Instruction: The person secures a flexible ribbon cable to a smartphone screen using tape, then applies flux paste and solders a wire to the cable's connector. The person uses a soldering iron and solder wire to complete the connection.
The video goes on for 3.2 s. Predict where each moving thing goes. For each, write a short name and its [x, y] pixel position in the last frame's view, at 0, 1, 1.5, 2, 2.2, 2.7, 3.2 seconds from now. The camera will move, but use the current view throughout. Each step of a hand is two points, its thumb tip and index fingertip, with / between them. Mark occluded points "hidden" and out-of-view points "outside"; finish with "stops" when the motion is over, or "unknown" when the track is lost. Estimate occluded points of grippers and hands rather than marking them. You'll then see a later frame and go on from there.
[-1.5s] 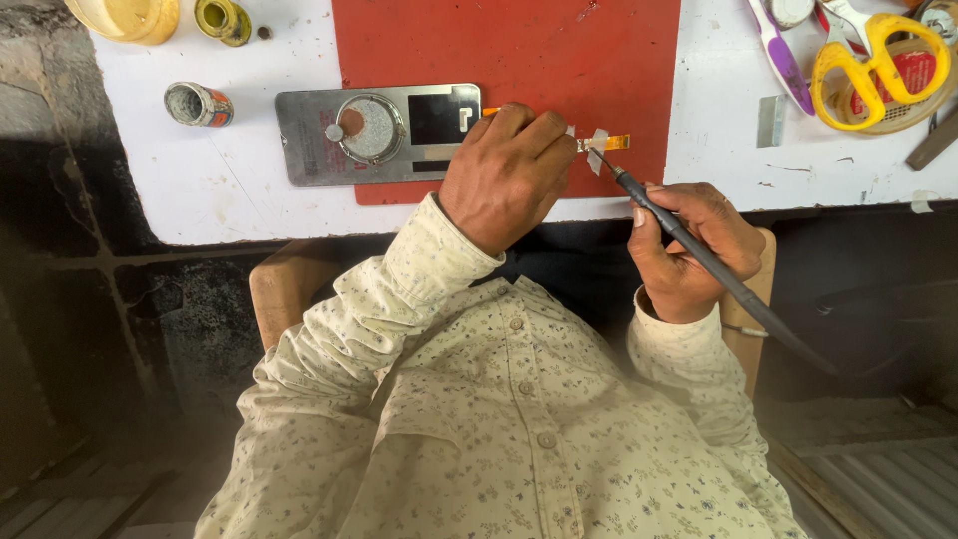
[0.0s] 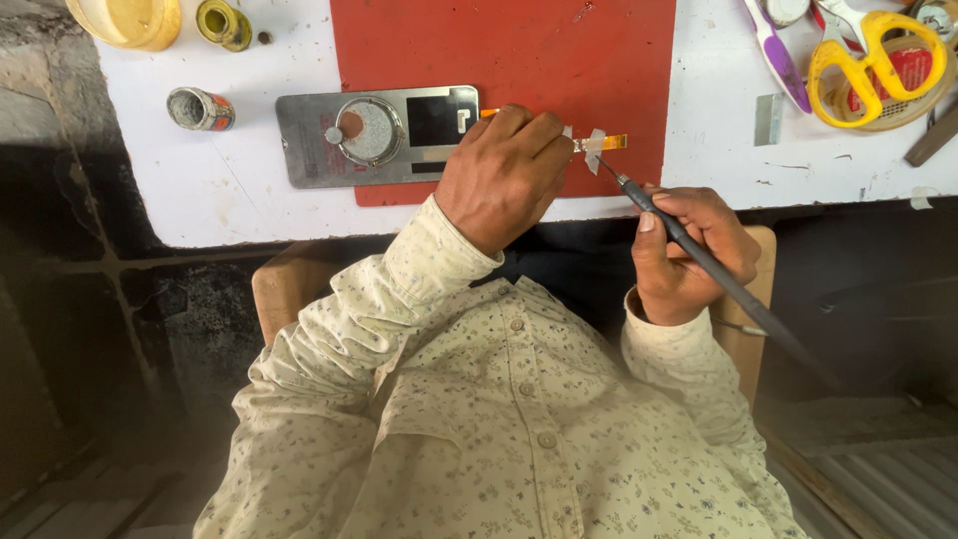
black soldering iron: [699, 255] [676, 260] stops
right hand: [646, 207]/[662, 196] [625, 204]/[639, 194] stops

